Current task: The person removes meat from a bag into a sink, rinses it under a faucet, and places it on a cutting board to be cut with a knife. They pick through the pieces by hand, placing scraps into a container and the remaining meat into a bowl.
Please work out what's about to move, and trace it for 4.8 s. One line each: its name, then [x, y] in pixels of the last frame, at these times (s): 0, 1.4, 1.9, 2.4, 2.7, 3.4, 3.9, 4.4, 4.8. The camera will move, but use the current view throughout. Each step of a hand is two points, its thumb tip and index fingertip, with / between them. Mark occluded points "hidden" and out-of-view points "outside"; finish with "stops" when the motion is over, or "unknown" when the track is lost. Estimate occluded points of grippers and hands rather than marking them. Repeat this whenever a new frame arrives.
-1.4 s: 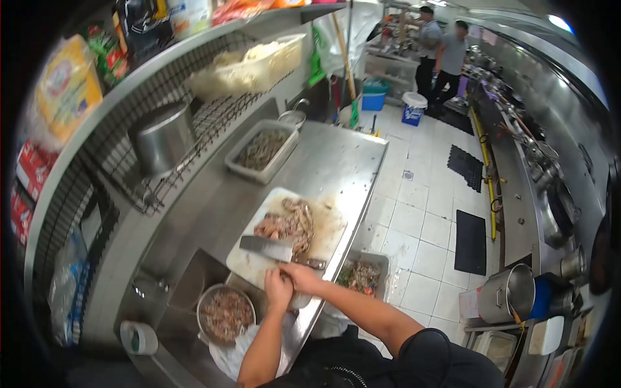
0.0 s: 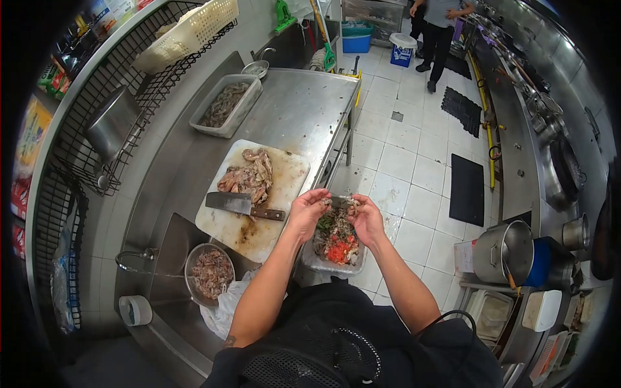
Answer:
small raw meat piece: [340, 204] [325, 214] [332, 215] [329, 221] [328, 210] [332, 206] [342, 204] stops
left hand: [326, 202]/[325, 189] [238, 240]/[237, 233] [225, 248]/[222, 240] [324, 219]/[323, 214] [316, 213]/[315, 207] [327, 205]/[326, 200] [332, 214]/[332, 205] [337, 205]/[337, 198] [336, 199]/[336, 194]
right hand: [358, 207]/[355, 197] [326, 213]/[328, 211] [328, 210]/[330, 209] [337, 213]/[335, 208] [340, 209]/[338, 206] [337, 209]/[335, 202] [353, 203]/[353, 198] [345, 206]/[343, 196] [352, 200]/[352, 192]

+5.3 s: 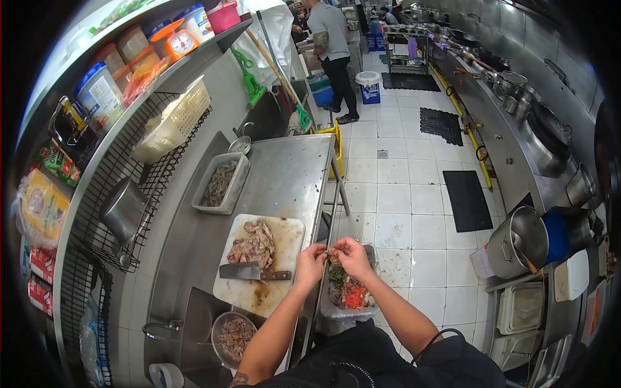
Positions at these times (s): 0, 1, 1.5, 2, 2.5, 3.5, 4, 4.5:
cleaver with wooden handle: [253, 273] [253, 273] [253, 273] [253, 273] [253, 273] [253, 273] [244, 266] [260, 291]
small raw meat piece: [330, 253] [332, 248] [329, 249] [279, 266] [208, 332] hidden hidden hidden
small raw meat piece: hidden hidden hidden hidden hidden [249, 287] [251, 302] [251, 304]
left hand: [323, 253]/[325, 247] [327, 252]/[328, 246] [327, 250]/[327, 243] [274, 269]/[273, 263] [207, 331]/[204, 325] [245, 291]/[241, 285] [249, 309]/[247, 305] [250, 308]/[248, 303]
right hand: [336, 250]/[334, 247] [334, 252]/[335, 245] [331, 252]/[331, 248] [335, 254]/[337, 252] [282, 254]/[283, 251] [253, 279]/[249, 272] [250, 281]/[245, 270] [263, 308]/[265, 300]

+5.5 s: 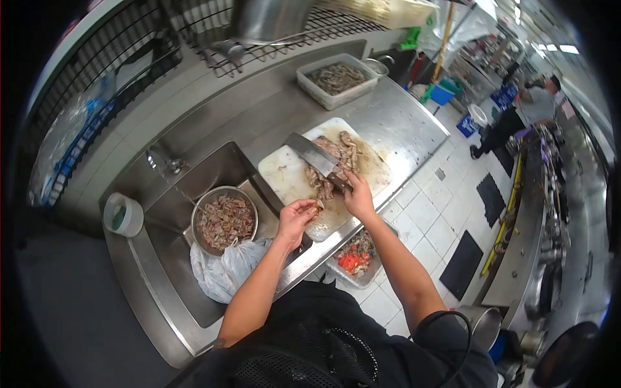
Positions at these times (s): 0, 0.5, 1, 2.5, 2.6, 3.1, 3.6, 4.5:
small raw meat piece: [317, 206] [392, 224] [388, 228] [377, 213] [384, 216] [400, 222] [402, 225] [398, 228]
left hand: [316, 209]/[316, 202] [388, 223]/[388, 221] [386, 222]/[384, 223] [368, 209]/[372, 198] [372, 207]/[375, 198] [396, 218]/[397, 215] [400, 225]/[400, 218] [255, 202]/[252, 193]
right hand: [348, 190]/[346, 173] [397, 227]/[399, 216] [396, 230]/[395, 227] [379, 216]/[380, 216] [391, 221]/[393, 220] [406, 232]/[409, 227] [404, 234]/[405, 225] [398, 227]/[397, 223]

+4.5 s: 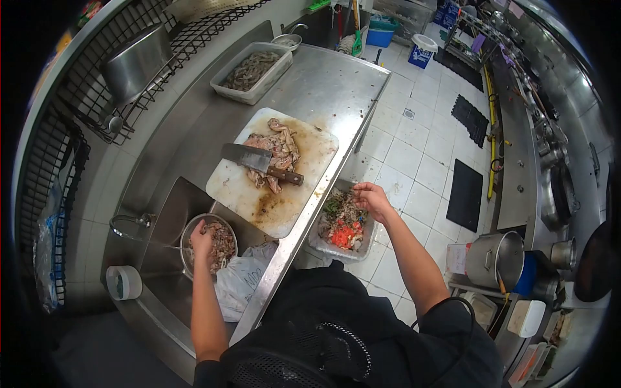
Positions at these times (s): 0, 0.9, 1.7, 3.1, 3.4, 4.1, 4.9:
cleaver with wooden handle: [260, 162] [260, 162] [260, 162] [260, 162] [260, 162] [263, 149] [261, 208]
small raw meat piece: [357, 194] [379, 185] [379, 189] [371, 180] [251, 193] hidden hidden
small raw meat piece: hidden hidden hidden hidden hidden [252, 173] [250, 216]
left hand: [212, 226]/[206, 218] [371, 187]/[371, 184] [378, 189]/[379, 185] [360, 179]/[362, 175] [247, 193]/[247, 189] [269, 183]/[259, 174] [247, 219]/[246, 215]
right hand: [356, 193]/[355, 189] [388, 186]/[388, 182] [382, 190]/[382, 185] [385, 183]/[385, 181] [375, 193]/[374, 189] [277, 169]/[270, 151] [284, 231]/[277, 212]

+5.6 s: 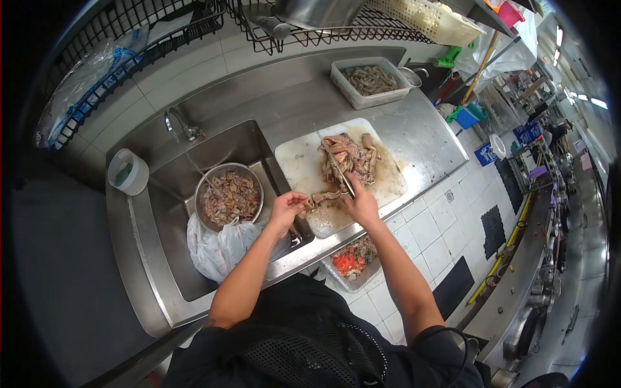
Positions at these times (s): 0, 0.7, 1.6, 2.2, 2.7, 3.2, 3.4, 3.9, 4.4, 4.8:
small raw meat piece: [308, 204] [376, 227] [278, 184] hidden hidden hidden hidden hidden hidden hidden
raw meat strip: [326, 196] [326, 196] [326, 196] [327, 196] [386, 219] [418, 247] [421, 250] [425, 251] [415, 244] [416, 235]
left hand: [302, 205]/[305, 197] [377, 226]/[378, 223] [285, 182]/[282, 180] [323, 199]/[325, 193] [378, 209]/[382, 208] [417, 247]/[419, 244] [418, 248]/[421, 246] [410, 235]/[412, 232] [331, 191]/[330, 185] [331, 190]/[330, 178]
right hand: [344, 198]/[349, 176] [386, 237]/[388, 232] [394, 249]/[394, 243] [332, 201]/[330, 192] [393, 222]/[394, 219] [420, 249]/[422, 246] [424, 253]/[428, 250] [427, 252]/[430, 249] [418, 250]/[421, 242] [416, 240]/[423, 233]

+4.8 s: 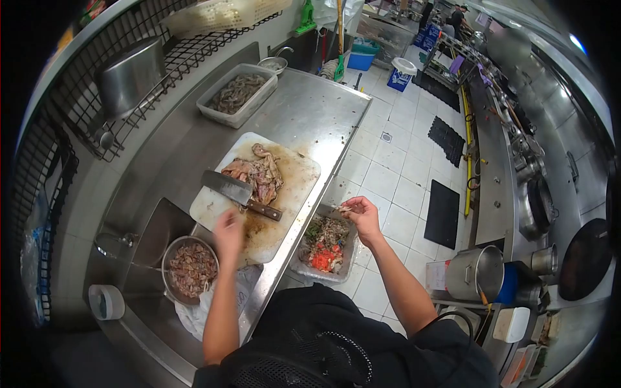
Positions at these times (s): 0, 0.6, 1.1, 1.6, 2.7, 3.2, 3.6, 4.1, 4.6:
raw meat strip: [343, 209] [354, 206] [353, 208] [359, 206] [297, 210] hidden hidden hidden hidden
left hand: [239, 222]/[233, 212] [347, 206]/[347, 202] [355, 207]/[354, 205] [360, 205]/[359, 204] [287, 213]/[285, 208] [163, 268]/[163, 265] [128, 250]/[134, 255] [121, 291]/[125, 291] [117, 271]/[118, 268]
right hand: [346, 213]/[348, 203] [361, 209]/[366, 196] [358, 208]/[358, 204] [362, 207]/[364, 203] [356, 214]/[352, 210] [301, 208]/[299, 204] [198, 259]/[193, 258] [127, 270]/[126, 270] [131, 266]/[124, 262]

